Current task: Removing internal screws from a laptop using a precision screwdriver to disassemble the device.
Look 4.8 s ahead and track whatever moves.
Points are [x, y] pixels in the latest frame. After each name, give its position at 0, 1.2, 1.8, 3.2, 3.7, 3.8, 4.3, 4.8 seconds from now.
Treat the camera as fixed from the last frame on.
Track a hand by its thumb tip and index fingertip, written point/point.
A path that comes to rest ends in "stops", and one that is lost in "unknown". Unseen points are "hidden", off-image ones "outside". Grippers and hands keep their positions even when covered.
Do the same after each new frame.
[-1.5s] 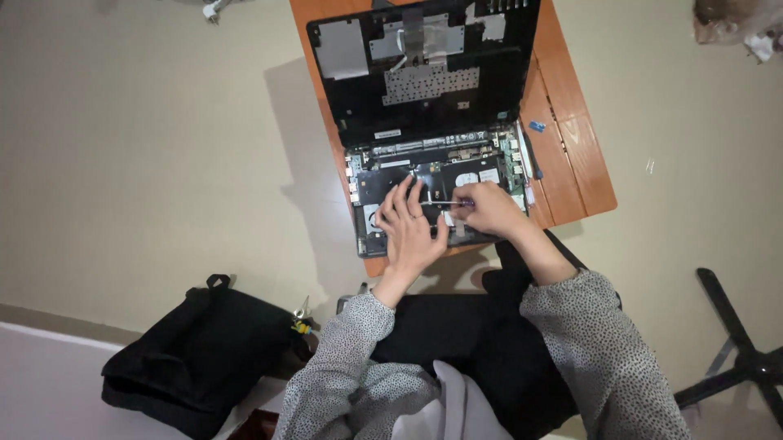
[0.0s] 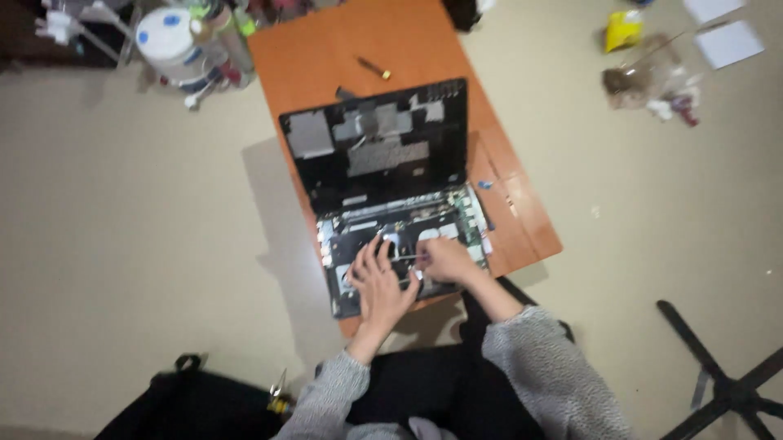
precision screwdriver with purple handle: [414, 257] [434, 225] [527, 184] [509, 205] [517, 207] [517, 205] [513, 208] [521, 204]
right hand: [423, 271]/[421, 260] [431, 234]/[431, 230] [530, 191]/[521, 195] [505, 210]/[508, 206] [514, 212]/[515, 208] [512, 212]/[514, 208] [506, 217]/[510, 211] [515, 205]/[518, 206]

